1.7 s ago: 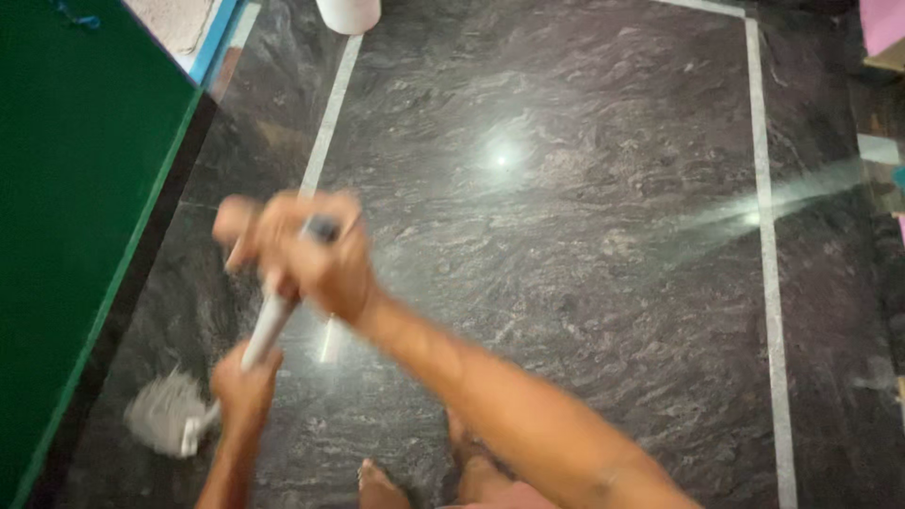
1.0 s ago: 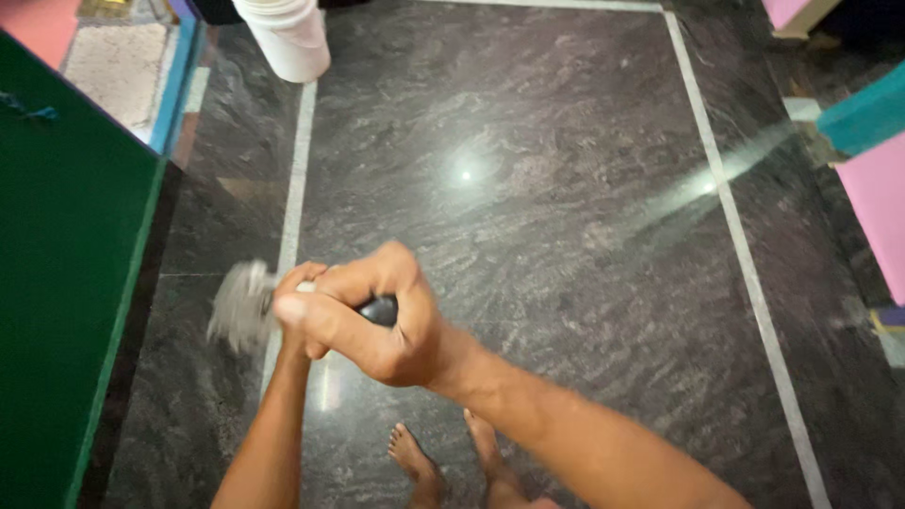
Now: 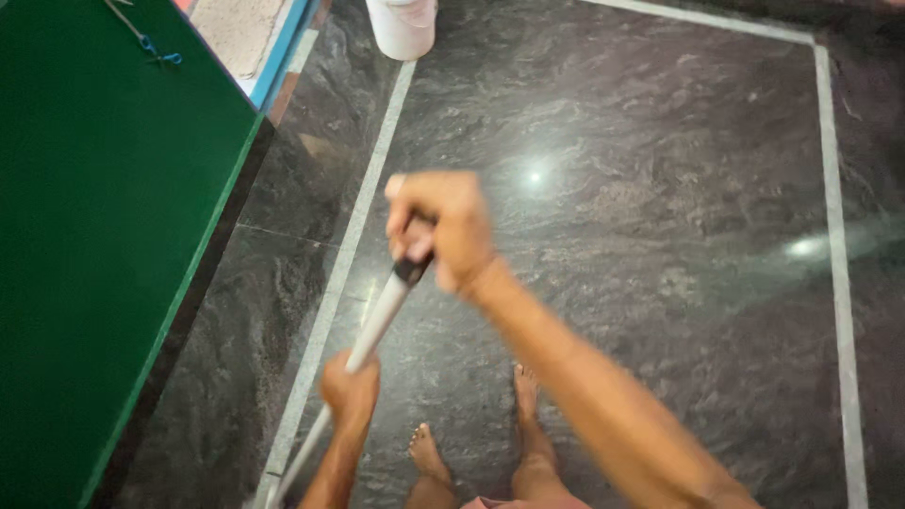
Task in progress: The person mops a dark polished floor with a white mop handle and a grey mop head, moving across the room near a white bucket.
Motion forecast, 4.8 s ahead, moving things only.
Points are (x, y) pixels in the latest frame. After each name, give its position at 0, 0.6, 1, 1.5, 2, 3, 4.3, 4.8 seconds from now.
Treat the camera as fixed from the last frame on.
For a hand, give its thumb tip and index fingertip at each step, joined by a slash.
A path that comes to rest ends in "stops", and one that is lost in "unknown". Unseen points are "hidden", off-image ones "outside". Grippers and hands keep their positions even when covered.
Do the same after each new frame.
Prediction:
string mop with white handle and grey head: (355, 362) (425, 161) (439, 276) (438, 131) (423, 136) (489, 114) (480, 98) (398, 290)
left hand: (372, 352)/(366, 360) (430, 173)/(417, 170) (440, 284)/(433, 290) (439, 157)/(434, 164) (428, 165)/(419, 173) (468, 139)/(457, 145) (463, 104)/(461, 114) (391, 308)/(378, 307)
right hand: (404, 184)/(406, 224) (538, 58)/(513, 110) (556, 87)/(550, 122) outside/(575, 0) outside outside/(570, 4) outside/(531, 46) (473, 68)/(459, 113)

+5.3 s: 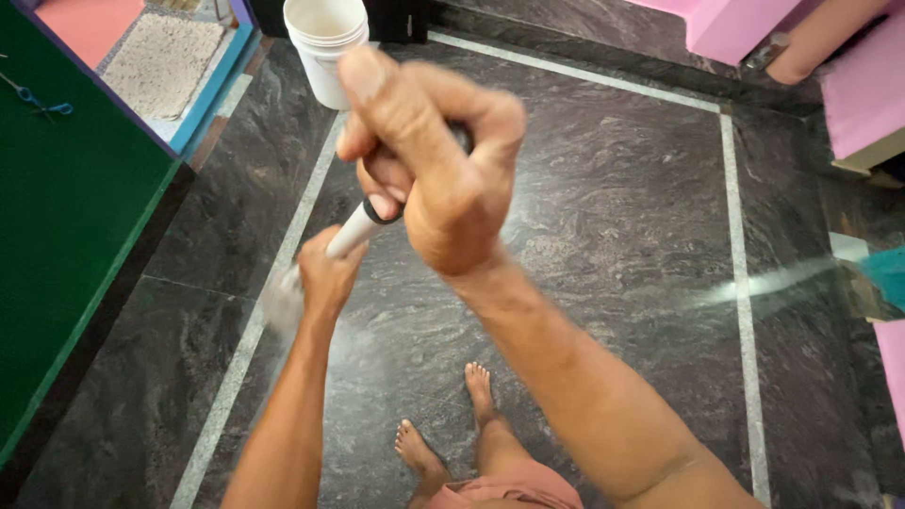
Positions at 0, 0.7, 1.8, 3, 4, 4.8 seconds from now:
string mop with white handle and grey head: (337, 249) (280, 467) outside outside outside outside
left hand: (363, 244)/(353, 242) (288, 454)/(278, 454) (302, 484)/(292, 495) outside outside outside/(411, 507)
right hand: (384, 86)/(364, 168) (331, 321)/(327, 355) (350, 371)/(355, 420) (304, 455)/(301, 476) outside outside

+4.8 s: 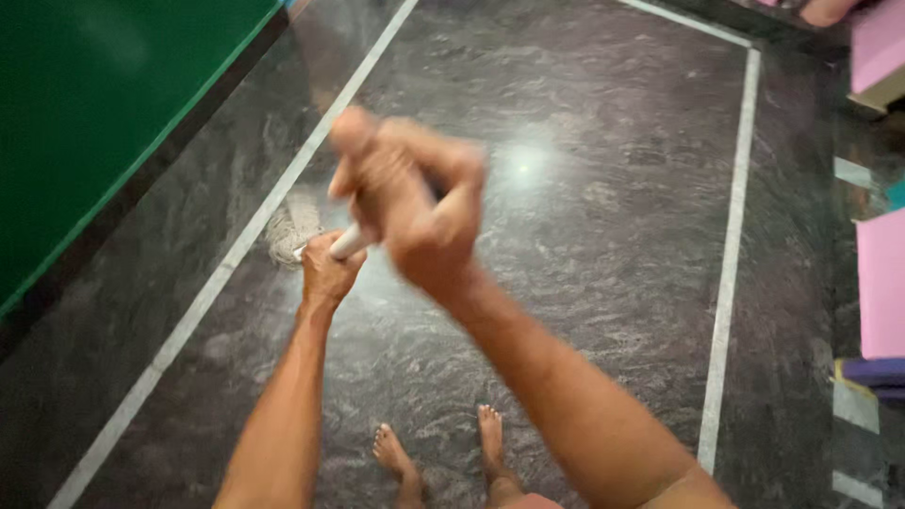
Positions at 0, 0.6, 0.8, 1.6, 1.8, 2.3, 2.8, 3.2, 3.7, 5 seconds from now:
string mop with white handle and grey head: (341, 249) (210, 436) (308, 355) (274, 390) outside (338, 303) (291, 358) (186, 441) (289, 362) (437, 183)
left hand: (363, 252)/(354, 246) (233, 412)/(207, 412) (323, 338)/(313, 326) (303, 364)/(292, 369) (215, 484)/(202, 501) (367, 277)/(358, 273) (307, 339)/(298, 347) (244, 418)/(233, 426) (316, 339)/(307, 335) (438, 190)/(431, 189)
right hand: (377, 137)/(344, 178) (228, 345)/(237, 393) (391, 207)/(377, 242) (338, 239)/(327, 274) (157, 424)/(167, 460) (435, 178)/(418, 222) (311, 199)/(306, 264) (119, 459)/(127, 494) (315, 301)/(306, 347) outside/(571, 49)

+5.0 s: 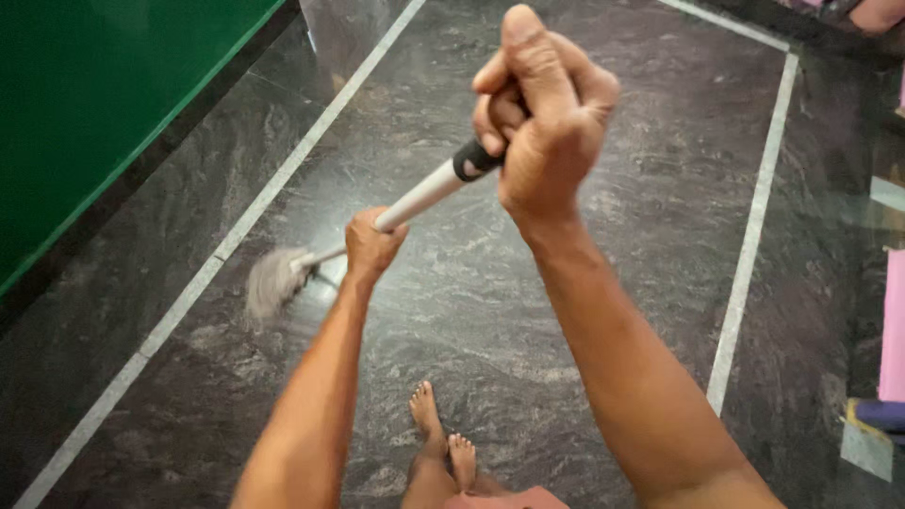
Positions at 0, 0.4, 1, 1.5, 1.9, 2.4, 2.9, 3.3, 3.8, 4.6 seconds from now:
string mop with white handle and grey head: (386, 222) (368, 305) (393, 162) (359, 250) (395, 217) (382, 213) (396, 213) (442, 127) (396, 218) (457, 116)
left hand: (404, 216)/(398, 214) (385, 319)/(378, 319) (407, 177)/(394, 180) (366, 272)/(357, 270) (405, 226)/(400, 232) (385, 231)/(372, 234) (387, 238)/(378, 240) (433, 157)/(423, 153) (382, 251)/(378, 252) (456, 158)/(443, 165)
right hand: (534, 13)/(492, 84) (481, 93)/(468, 134) (472, 47)/(439, 93) (464, 50)/(443, 90) (472, 83)/(448, 154) outside/(469, 32) (486, 10)/(458, 59) outside (491, 41)/(478, 76) outside

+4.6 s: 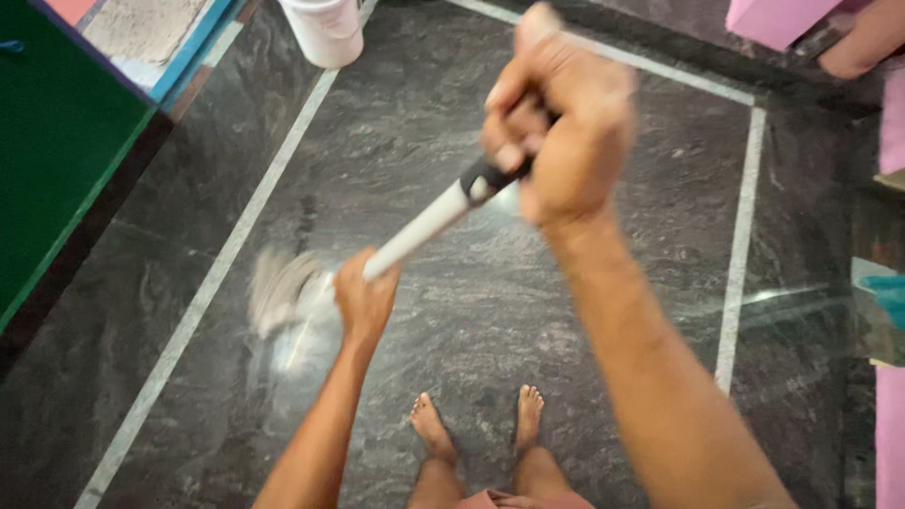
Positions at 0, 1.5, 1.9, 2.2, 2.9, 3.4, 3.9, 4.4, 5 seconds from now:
string mop with white handle and grey head: (373, 269) (373, 322) (407, 203) (434, 179) (411, 168) (437, 141) (399, 181) (489, 61) (503, 80)
left hand: (394, 264)/(379, 273) (367, 325)/(359, 327) (430, 187)/(422, 182) (435, 174)/(410, 155) (423, 186)/(404, 193) (423, 167)/(409, 175) (394, 198)/(380, 203) (473, 97)/(461, 98) (470, 121)/(463, 122)
right hand: (544, 53)/(511, 106) (471, 148)/(457, 197) (459, 190)/(426, 219) (533, 62)/(495, 102) (459, 79)/(438, 75) outside outside outside outside

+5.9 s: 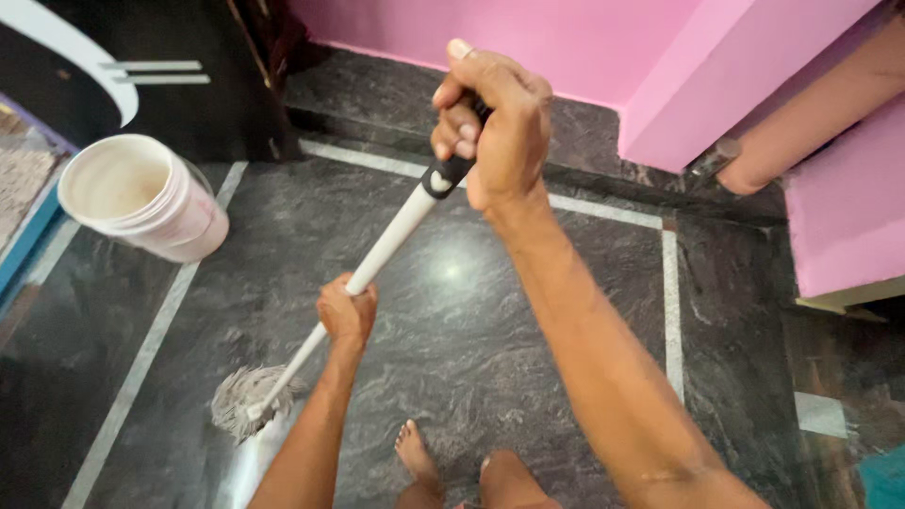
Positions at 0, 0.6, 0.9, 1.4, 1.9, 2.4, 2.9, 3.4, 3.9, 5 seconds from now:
string mop with white handle and grey head: (356, 286) (374, 147) (382, 146) (438, 115) (414, 83) (411, 71) outside outside outside outside
left hand: (366, 280)/(360, 281) (396, 176)/(388, 174) (395, 179)/(391, 182) (451, 159)/(443, 154) (421, 130)/(405, 107) (410, 107)/(403, 90) (403, 43)/(399, 34) outside outside (379, 2)/outside
right hand: (466, 50)/(453, 103) outside outside outside outside outside outside outside outside outside

